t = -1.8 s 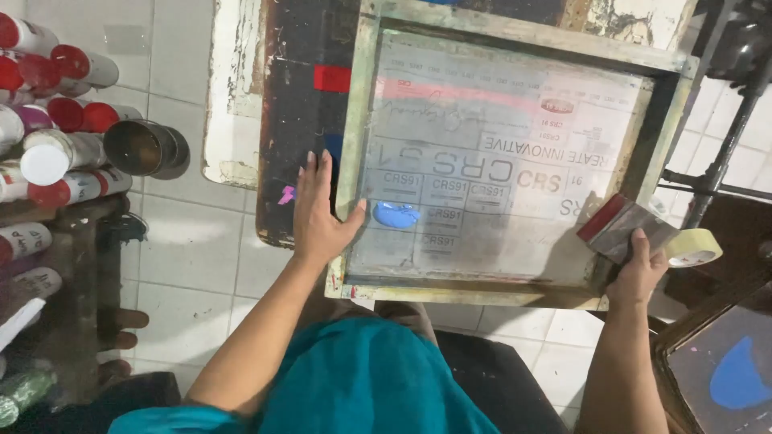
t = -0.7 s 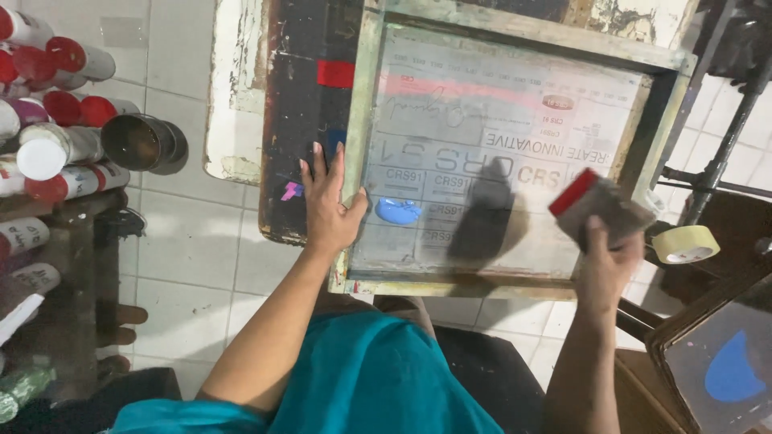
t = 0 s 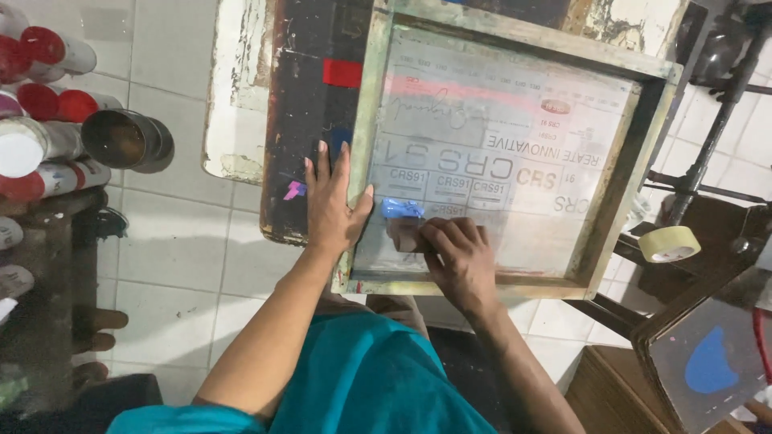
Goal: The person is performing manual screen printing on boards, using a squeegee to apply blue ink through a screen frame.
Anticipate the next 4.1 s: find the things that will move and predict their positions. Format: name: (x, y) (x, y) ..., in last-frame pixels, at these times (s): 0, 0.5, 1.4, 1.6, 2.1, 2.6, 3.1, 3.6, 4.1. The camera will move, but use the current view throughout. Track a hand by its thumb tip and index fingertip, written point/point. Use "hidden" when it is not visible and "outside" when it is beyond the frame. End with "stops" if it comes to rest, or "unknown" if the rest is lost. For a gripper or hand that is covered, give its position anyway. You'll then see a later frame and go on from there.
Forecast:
small red-bladed squeegee: (414, 235) (406, 220) (405, 223) (405, 223) (411, 178) (408, 182) (407, 186) (405, 224) (406, 201)
right hand: (424, 241)/(418, 229) (417, 230)/(410, 215) (424, 237)/(411, 217) (420, 235)/(411, 217) (423, 188)/(414, 174) (413, 190)/(412, 181) (415, 192)/(410, 184) (420, 236)/(408, 218) (420, 214)/(411, 198)

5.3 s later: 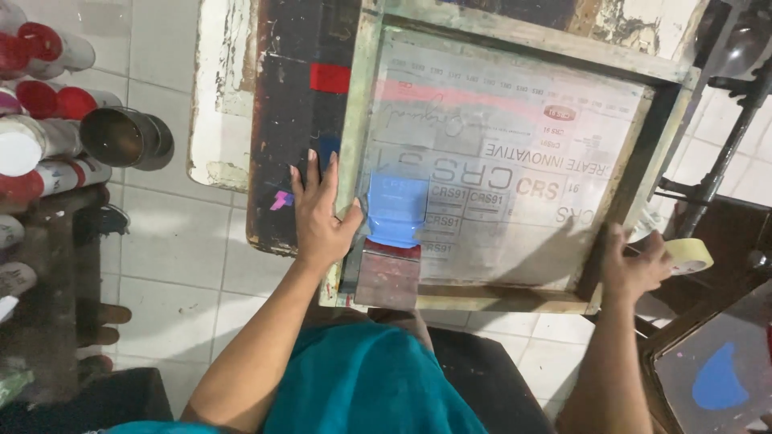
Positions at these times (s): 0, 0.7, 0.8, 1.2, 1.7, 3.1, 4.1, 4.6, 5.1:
wooden screen printing frame: (502, 159) (662, 248) (707, 280) (702, 235) outside outside outside outside outside
small red-bladed squeegee: (390, 275) (503, 333) (536, 346) (513, 290) (449, 62) (441, 26) (445, 19) outside outside
left hand: (356, 200)/(334, 157) (498, 251)/(486, 198) (540, 257)/(540, 204) (527, 188)/(530, 126) outside outside outside outside outside
right hand: (619, 229)/(651, 233) outside/(759, 339) outside/(759, 337) (763, 314)/(751, 317) (752, 55)/(754, 76) outside/(723, 27) outside (464, 21)/outside outside

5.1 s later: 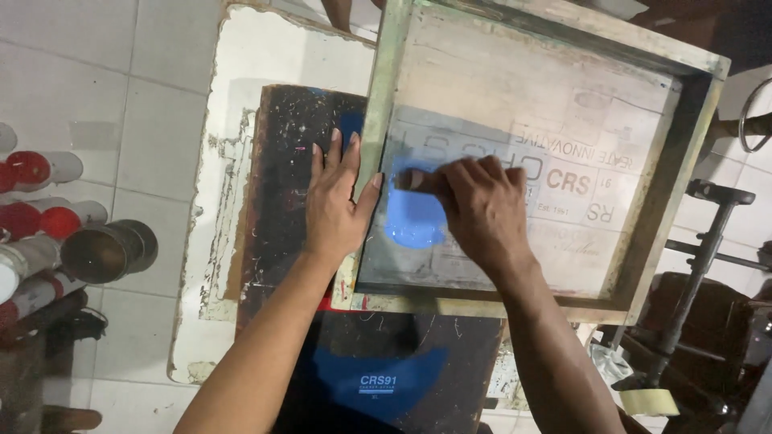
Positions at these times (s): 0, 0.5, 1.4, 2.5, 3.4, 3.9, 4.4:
small red-bladed squeegee: (427, 183) (431, 172) (418, 243) (420, 240) (420, 237) (431, 165) (414, 266)
right hand: (440, 185)/(441, 184) (450, 180)/(439, 165) (436, 255)/(419, 238) (434, 250)/(423, 234) (440, 248)/(426, 230) (444, 172)/(440, 167) (417, 276)/(418, 259)

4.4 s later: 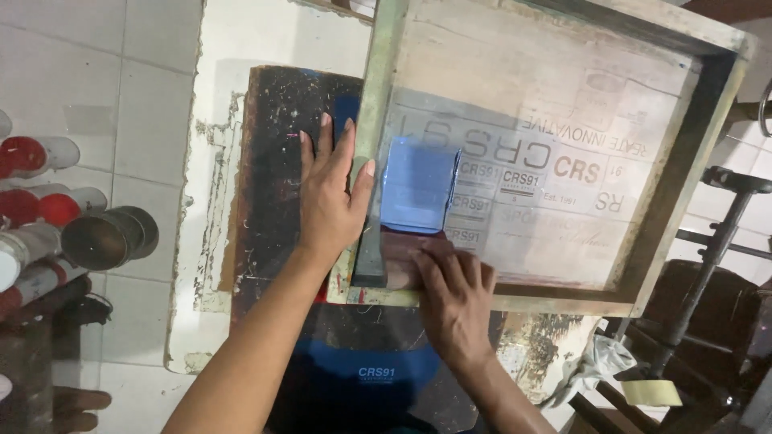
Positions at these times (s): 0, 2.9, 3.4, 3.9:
wooden screen printing frame: (537, 149) outside outside outside
small red-bladed squeegee: (413, 259) outside outside outside
left hand: (370, 166)/(354, 124) outside outside outside

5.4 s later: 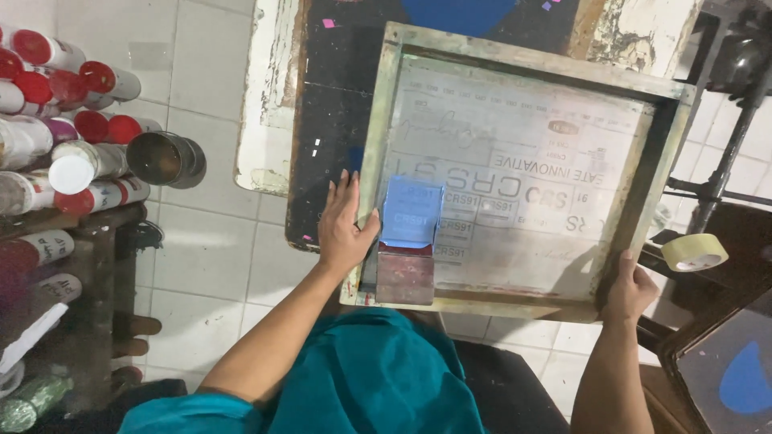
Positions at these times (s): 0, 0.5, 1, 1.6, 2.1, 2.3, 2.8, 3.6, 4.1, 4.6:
wooden screen printing frame: (516, 180) (515, 176) (514, 169) (515, 171) (515, 171) (514, 170) (512, 173) (500, 172) (502, 169) (501, 165)
small red-bladed squeegee: (405, 274) (405, 271) (405, 269) (404, 267) (404, 267) (404, 267) (404, 267) (406, 256) (412, 187) (410, 205)
right hand: (630, 253)/(628, 288) (627, 253)/(631, 288) (627, 252)/(629, 286) (626, 251)/(629, 285) (624, 249)/(626, 282) (622, 248)/(626, 282) (470, 268)/(494, 235) (410, 259)/(412, 257) (425, 188)/(424, 183) (425, 212)/(418, 204)

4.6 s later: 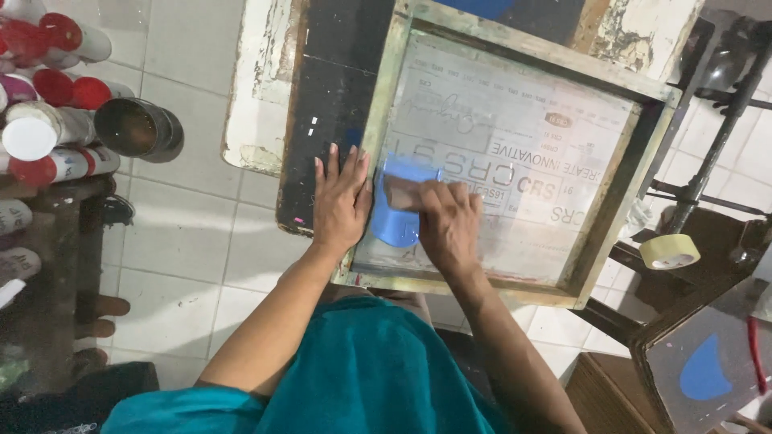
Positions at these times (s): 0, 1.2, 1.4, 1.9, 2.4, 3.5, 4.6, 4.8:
wooden screen printing frame: (504, 159) (504, 158) (506, 159) (505, 161) (512, 159) (668, 150) outside outside
small red-bladed squeegee: (410, 194) (406, 231) (405, 229) (411, 198) (401, 262) (508, 225) (490, 82) (464, 58)
left hand: (370, 185)/(368, 152) (374, 194)/(358, 151) (377, 190)/(357, 150) (371, 183)/(358, 150) (377, 193)/(357, 153) (511, 126)/(498, 77) outside outside
right hand: (424, 203)/(418, 194) (418, 239)/(412, 228) (416, 238)/(413, 229) (424, 209)/(420, 205) (471, 268)/(493, 232) (757, 268)/(755, 296) (741, 84)/(742, 107) (702, 49)/(712, 74)

